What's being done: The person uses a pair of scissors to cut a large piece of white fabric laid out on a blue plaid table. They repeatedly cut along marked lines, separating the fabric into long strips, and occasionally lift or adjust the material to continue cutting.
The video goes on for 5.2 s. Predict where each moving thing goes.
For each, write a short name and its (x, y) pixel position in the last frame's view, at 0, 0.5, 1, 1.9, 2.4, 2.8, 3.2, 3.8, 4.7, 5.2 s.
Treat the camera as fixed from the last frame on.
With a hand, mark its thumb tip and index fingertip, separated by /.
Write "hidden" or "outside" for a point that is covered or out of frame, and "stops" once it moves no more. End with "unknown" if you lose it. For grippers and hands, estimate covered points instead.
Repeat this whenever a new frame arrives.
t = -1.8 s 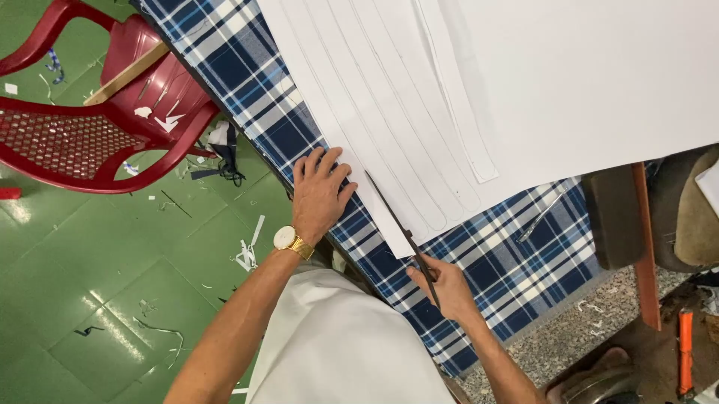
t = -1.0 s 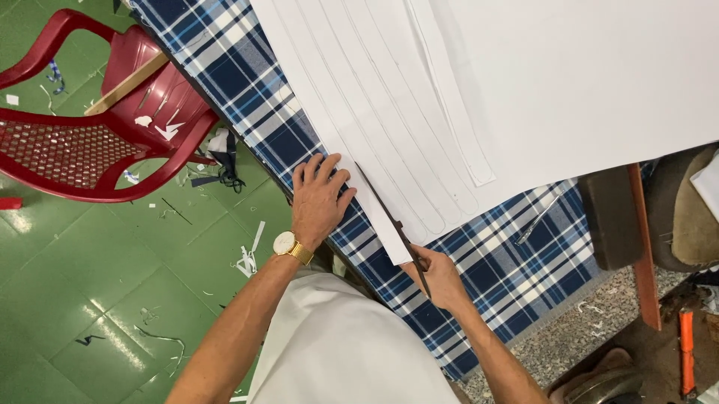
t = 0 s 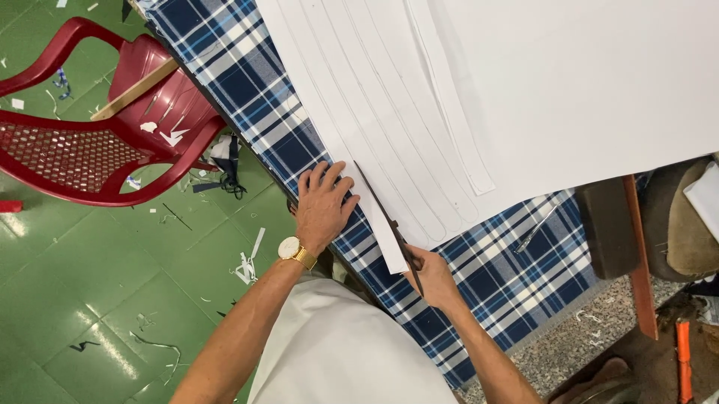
large black tailor's scissors: (393, 226) (389, 221) (389, 220) (379, 205) (373, 195) (371, 192) (371, 192) (364, 179) (355, 165) (353, 159)
left hand: (358, 195)/(349, 188) (358, 196)/(349, 187) (335, 152)/(331, 148) (335, 151)/(331, 146) (336, 151)/(326, 148) (336, 151)/(327, 148) (318, 119)/(311, 116) stops
right hand: (396, 258)/(397, 248) (391, 253)/(388, 256) (393, 256)/(394, 246) (380, 242)/(384, 229) (372, 225)/(377, 220) (372, 224)/(375, 217) (374, 224)/(373, 216) (360, 208)/(368, 204) (356, 194)/(357, 192) (352, 189)/(347, 192)

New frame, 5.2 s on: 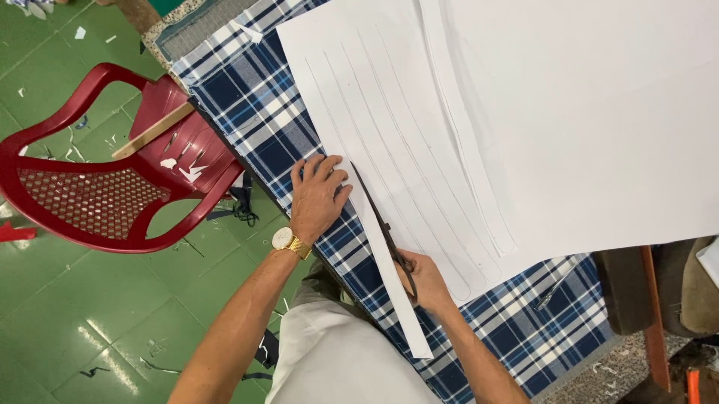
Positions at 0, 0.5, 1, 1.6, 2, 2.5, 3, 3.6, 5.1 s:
large black tailor's scissors: (386, 229) (385, 230) (386, 232) (383, 229) (384, 230) (383, 229) (379, 222) (378, 221) (365, 196)
left hand: (349, 186)/(345, 181) (349, 187)/(345, 175) (355, 192)/(341, 158) (345, 169)/(334, 135) (343, 170)/(333, 130) (346, 170)/(322, 133) stops
right hand: (386, 261)/(380, 260) (385, 262)/(381, 262) (389, 260)/(383, 262) (383, 260)/(374, 257) (383, 261)/(379, 251) (382, 260)/(386, 252) (379, 253)/(380, 248) (378, 253)/(379, 246) (367, 225)/(364, 226)

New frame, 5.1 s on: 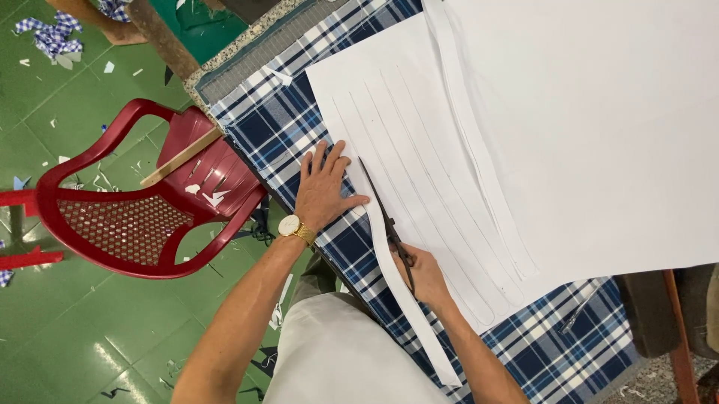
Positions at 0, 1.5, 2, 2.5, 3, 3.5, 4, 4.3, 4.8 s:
large black tailor's scissors: (390, 223) (382, 208) (376, 199) (374, 191) (367, 177) (364, 173) (358, 161) (357, 158) (351, 142)
left hand: (373, 201)/(348, 165) (351, 170)/(343, 158) stops
right hand: (393, 253)/(389, 253) (384, 237)/(380, 236) (378, 226)/(375, 227) (373, 218)/(370, 230) (358, 205)/(363, 214) (357, 203)/(360, 210) (351, 189)/(356, 206) (350, 184)/(353, 198) (344, 170)/(347, 183)

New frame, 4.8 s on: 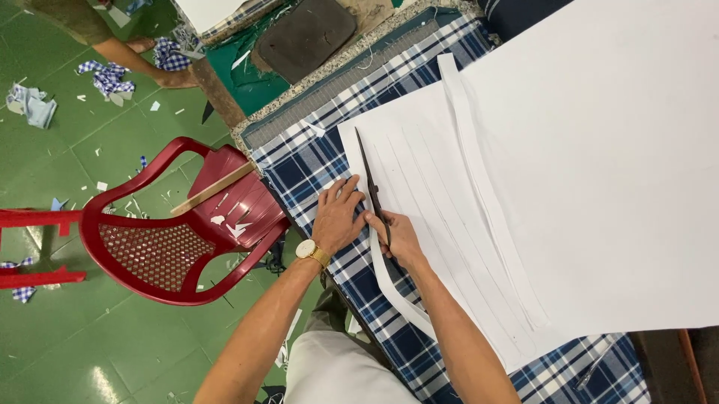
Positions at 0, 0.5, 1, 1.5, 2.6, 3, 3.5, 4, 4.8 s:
large black tailor's scissors: (374, 190) (370, 177) (517, 273) outside (617, 391) stops
large white fabric sheet: (554, 180) (554, 180) (554, 180) (554, 180) (554, 180) (554, 180) (554, 180) (554, 180) (591, 185)
long white fabric strip: (484, 191) (484, 191) (484, 191) (484, 191) (484, 191) (474, 182) (425, 235) (399, 247) (399, 252)
left hand: (368, 212)/(362, 201) (362, 212)/(360, 200) (362, 214)/(363, 200) (381, 273)/(379, 253) (429, 174)/(439, 151) (464, 194)/(485, 187) (424, 255)/(443, 245) (403, 282)/(425, 254) (405, 284)/(427, 254)
right hand: (366, 214)/(367, 226) (363, 201)/(365, 209) (491, 303)/(497, 286) outside (528, 403)/(534, 398) (484, 401)/(494, 397) (513, 400)/outside (505, 332)/(525, 329) (586, 355)/(588, 345)

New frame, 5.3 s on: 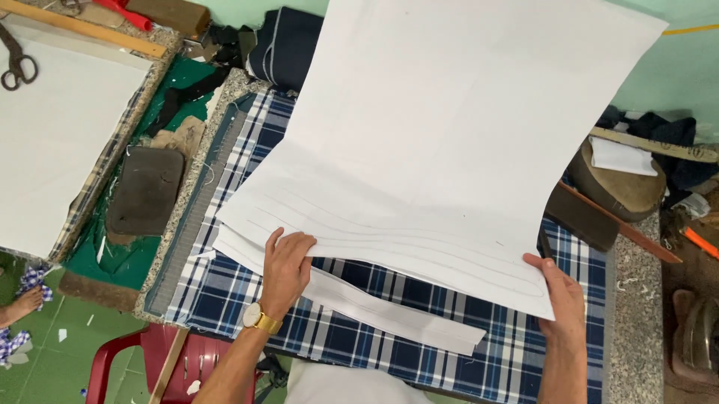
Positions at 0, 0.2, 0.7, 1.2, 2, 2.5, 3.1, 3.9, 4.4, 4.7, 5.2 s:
large white fabric sheet: (433, 146) (445, 146) (398, 184) (374, 162) (360, 156) (365, 158) (358, 152) (358, 152) (360, 156) (362, 158) (369, 156)
left hand: (304, 250)/(315, 240) (310, 241)/(327, 235) (307, 182)/(297, 189) (358, 86)/(356, 91) (391, 227)/(390, 194) (389, 218)/(386, 195) (318, 192)/(317, 168) (287, 178)/(285, 153) (314, 197)/(294, 206) (364, 200)/(346, 195) (377, 206)/(359, 193)
right hand: (547, 261)/(527, 262) (553, 278)/(582, 258) (459, 309)/(493, 274) (465, 298)/(467, 319) (467, 256)/(459, 276) (462, 235)/(482, 225) (422, 232)/(448, 220) (431, 237)/(454, 221) (432, 238)/(455, 223) (436, 240)/(457, 223) (471, 240)/(489, 226)

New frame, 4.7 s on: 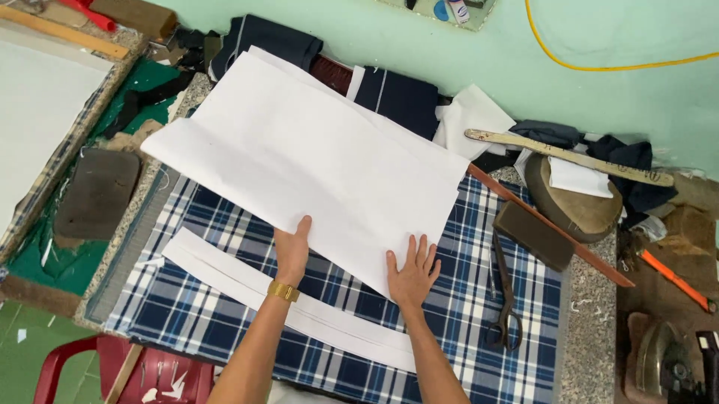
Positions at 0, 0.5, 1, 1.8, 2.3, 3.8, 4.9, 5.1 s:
large white fabric sheet: (317, 168) (317, 169) (342, 243) (372, 154) (351, 166) (342, 195) (373, 158) (373, 158)
left hand: (308, 212)/(293, 206) (315, 220)/(300, 206) (305, 278)/(278, 267) (314, 211)/(310, 197) (292, 226)/(295, 238) (313, 238)/(314, 235) (307, 272)/(326, 258) (311, 278)/(325, 261)
right hand: (390, 254)/(413, 237) (419, 256)/(441, 242) (436, 291)/(442, 276) (498, 257)/(495, 238) (478, 253)/(458, 253) (454, 218)/(458, 229) (519, 284)/(539, 275) (498, 335)/(512, 325)

